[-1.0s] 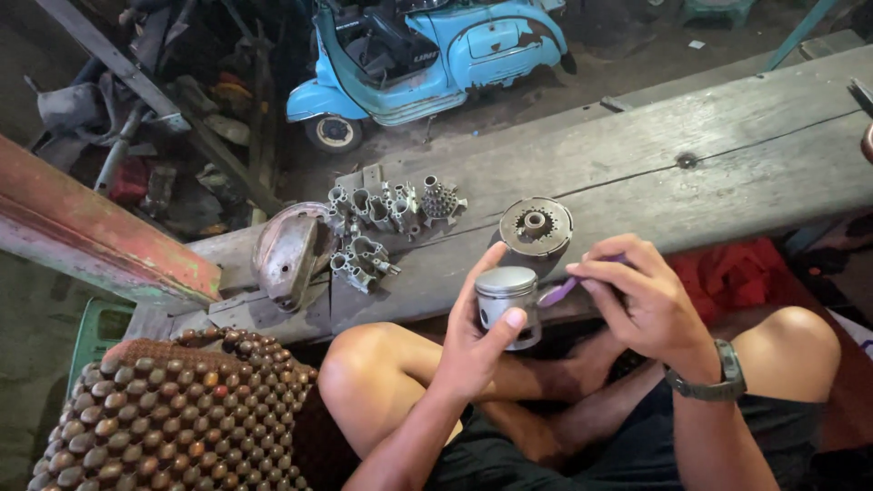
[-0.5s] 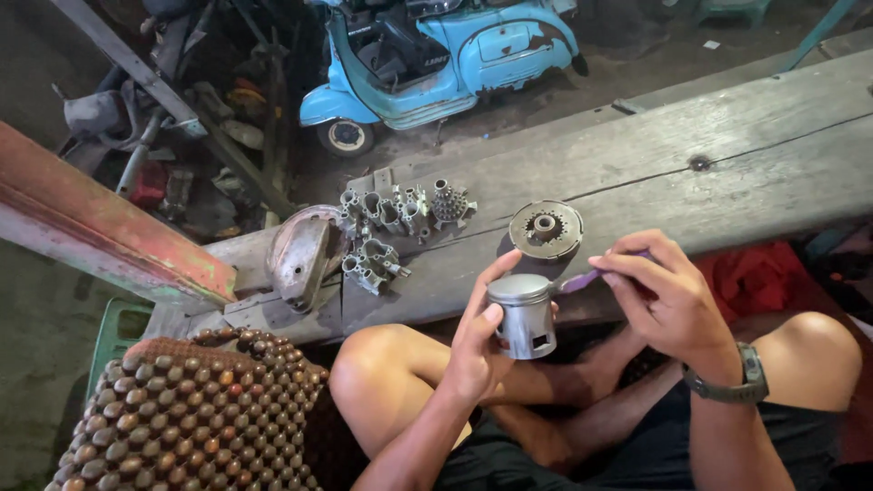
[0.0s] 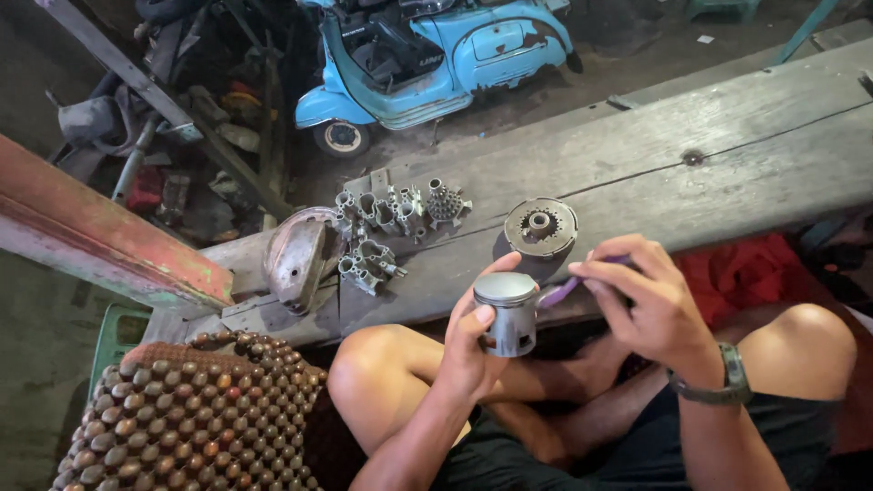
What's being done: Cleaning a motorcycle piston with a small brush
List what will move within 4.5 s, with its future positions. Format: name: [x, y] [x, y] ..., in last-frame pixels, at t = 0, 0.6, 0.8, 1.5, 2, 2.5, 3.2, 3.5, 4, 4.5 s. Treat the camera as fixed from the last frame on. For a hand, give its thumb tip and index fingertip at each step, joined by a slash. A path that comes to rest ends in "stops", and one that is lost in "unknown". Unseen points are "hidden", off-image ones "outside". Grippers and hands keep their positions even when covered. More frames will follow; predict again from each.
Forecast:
purple toothbrush: [584, 276] [589, 277] [596, 274] [592, 283] [602, 275] [596, 275] [578, 287] [577, 292] [580, 281] [583, 280]
left hand: [488, 311]/[513, 257] [500, 301]/[521, 240] [497, 298]/[524, 241] [492, 311]/[525, 245] [460, 301]/[521, 256] [468, 304]/[526, 263] [471, 307]/[522, 268] [479, 314]/[516, 270] [477, 314]/[515, 267] [481, 305]/[514, 260]
right hand: [590, 286]/[573, 269] [593, 286]/[576, 268] [604, 284]/[588, 264] [602, 289]/[586, 270] [609, 284]/[594, 266] [607, 283]/[591, 264] [592, 294]/[574, 275] [590, 296]/[574, 279] [590, 294]/[571, 275] [589, 281]/[579, 275]

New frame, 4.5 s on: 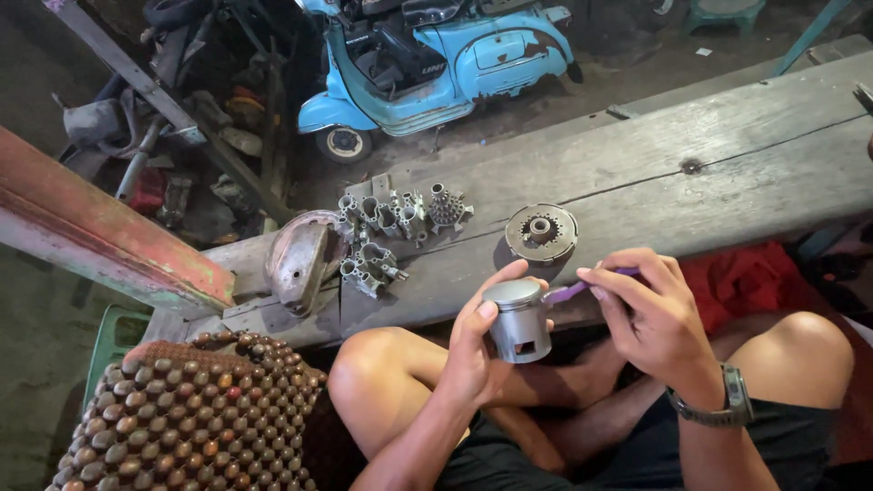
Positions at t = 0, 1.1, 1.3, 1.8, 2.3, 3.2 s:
silver metal piston: [517, 321] [505, 325] [516, 316] [512, 315] [507, 322] [549, 326]
purple toothbrush: [588, 282] [586, 285] [610, 272] [606, 278] [606, 282] [621, 312]
left hand: [486, 306]/[519, 263] [473, 311]/[521, 265] [499, 319]/[522, 260] [492, 305]/[509, 250] [479, 309]/[521, 264] [521, 310]/[559, 266]
right hand: [594, 283]/[583, 278] [596, 293]/[583, 272] [614, 284]/[602, 263] [615, 286]/[603, 268] [613, 290]/[600, 270] [630, 319]/[617, 299]

